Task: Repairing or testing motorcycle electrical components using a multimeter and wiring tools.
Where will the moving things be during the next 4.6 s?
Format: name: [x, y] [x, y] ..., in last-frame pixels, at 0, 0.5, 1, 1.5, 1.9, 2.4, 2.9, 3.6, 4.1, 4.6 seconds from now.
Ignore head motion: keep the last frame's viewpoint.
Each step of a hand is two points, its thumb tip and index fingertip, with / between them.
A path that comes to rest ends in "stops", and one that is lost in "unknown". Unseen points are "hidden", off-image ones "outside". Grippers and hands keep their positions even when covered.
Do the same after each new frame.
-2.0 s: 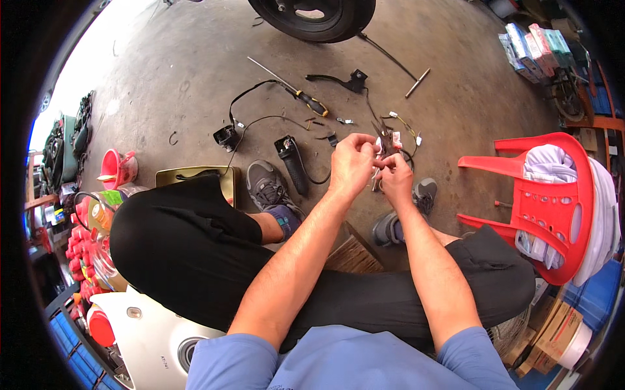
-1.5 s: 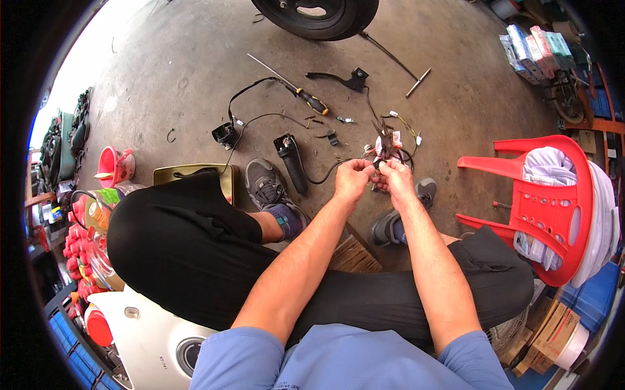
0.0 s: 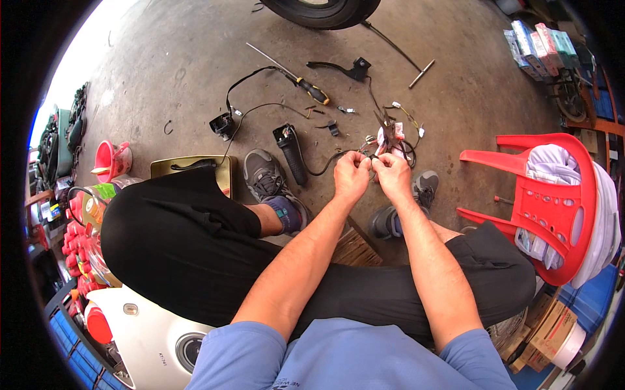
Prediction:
left hand: [367, 161]/[364, 163] [365, 159]/[362, 161] [354, 149]/[356, 153] [355, 150]/[356, 153] [350, 148]/[348, 149] [348, 149]/[348, 151] [358, 157]/[357, 160] [365, 164]/[361, 160] [369, 166]/[364, 163] [374, 168]/[365, 161]
right hand: [375, 161]/[375, 165] [378, 161]/[375, 165] [397, 156]/[393, 157] [376, 160]/[375, 164] [379, 159]/[378, 163] [379, 160]/[378, 163] [381, 160]/[385, 160] [371, 160]/[372, 162] [374, 160]/[378, 162] [379, 158]/[376, 160]

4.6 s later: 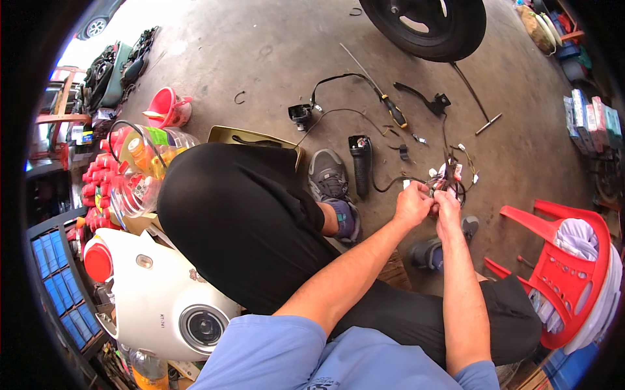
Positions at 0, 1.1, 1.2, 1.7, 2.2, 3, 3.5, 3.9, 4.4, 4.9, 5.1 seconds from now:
left hand: [430, 200]/[424, 191] [434, 199]/[430, 190] [433, 200]/[430, 191] [435, 199]/[435, 192] [437, 191]/[438, 193] [441, 191]/[439, 198] [432, 193]/[428, 200] [426, 193]/[423, 196] [428, 194]/[428, 193] [429, 203]/[431, 190] [430, 206]/[431, 192]

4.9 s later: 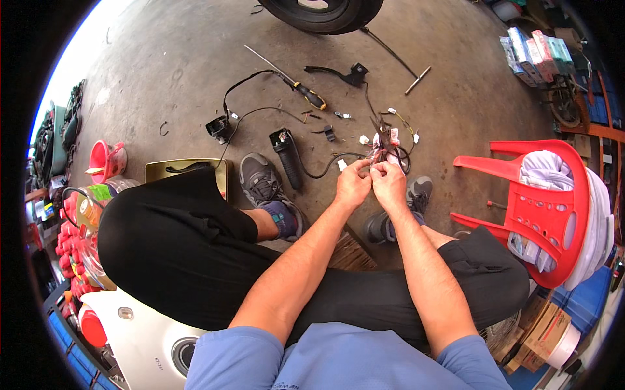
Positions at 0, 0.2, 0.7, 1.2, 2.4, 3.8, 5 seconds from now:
small wire harness with teal connector: [372, 168] [373, 170] [371, 171] [371, 181] [375, 177] [371, 181] [369, 179]

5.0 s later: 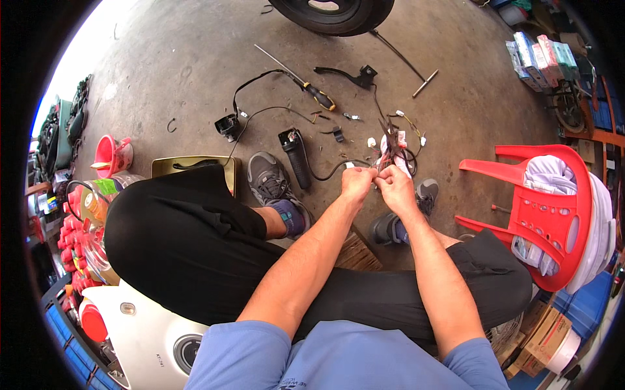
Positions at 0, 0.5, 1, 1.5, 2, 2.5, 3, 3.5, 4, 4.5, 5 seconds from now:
left hand: [376, 170]/[374, 175] [376, 172]/[374, 176] [374, 171]/[372, 175] [371, 174]/[366, 176] [262, 30]/[254, 31] [237, 142]/[220, 124] [242, 130]/[223, 119] [242, 129]/[222, 121] [230, 131]/[211, 122] [203, 81]/[200, 70] [358, 128]/[352, 124]

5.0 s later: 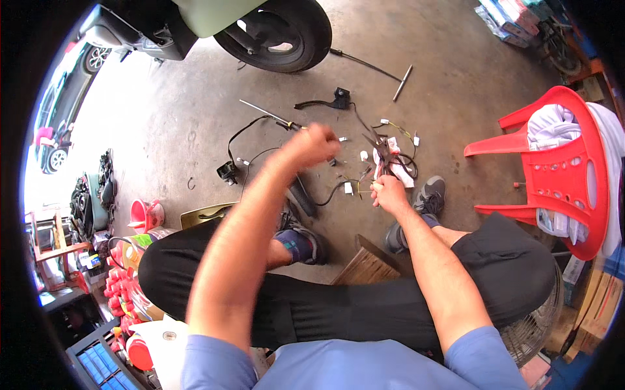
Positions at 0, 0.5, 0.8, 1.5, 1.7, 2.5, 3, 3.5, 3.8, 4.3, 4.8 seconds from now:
left hand: [333, 149]/[329, 147] [357, 194]/[357, 194] [354, 189]/[357, 190] [356, 187]/[359, 187] [358, 186]/[361, 185] [357, 186]/[359, 183] [368, 192]/[364, 190] [376, 201]/[373, 197] [376, 202]/[372, 198] [375, 199]/[372, 198] [358, 198]/[363, 193]
right hand: [373, 184]/[372, 188] [373, 182]/[368, 180] [395, 190]/[392, 179] [370, 192]/[367, 190] [370, 191]/[368, 191] [370, 193]/[366, 194] [373, 196]/[374, 199] [376, 195]/[375, 198] [376, 197]/[376, 199] [379, 197]/[378, 199] [387, 195]/[386, 190]

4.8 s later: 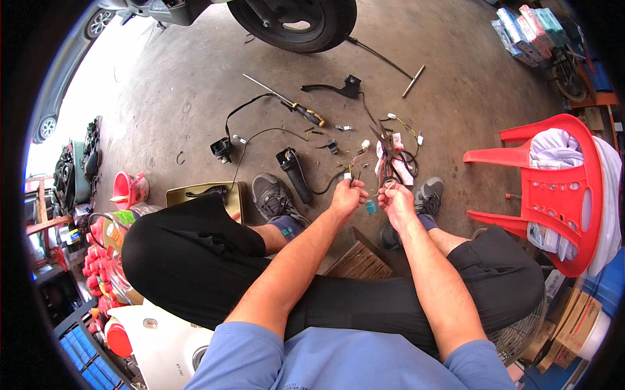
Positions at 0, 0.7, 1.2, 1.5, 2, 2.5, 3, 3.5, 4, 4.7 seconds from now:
small wire harness with teal connector: [358, 182] [373, 184] [371, 185] [369, 183] [367, 182] [369, 184] [369, 183] [369, 183] [372, 183] [366, 180]
left hand: [358, 191]/[363, 186] [369, 183]/[366, 170] [367, 178]/[364, 175] [365, 177]/[363, 177] [365, 176]/[363, 177] [370, 181]/[363, 180] [363, 180]/[361, 175] [362, 181]/[367, 175] [372, 180]/[368, 176] [359, 177]/[357, 177]
right hand: [387, 191]/[387, 186] [394, 185]/[395, 176] [379, 178]/[378, 175] [377, 177]/[377, 173] [372, 176]/[373, 174] [375, 172]/[375, 173] [376, 176]/[375, 178] [379, 174]/[377, 174] [380, 171]/[381, 170] [410, 167]/[410, 162]

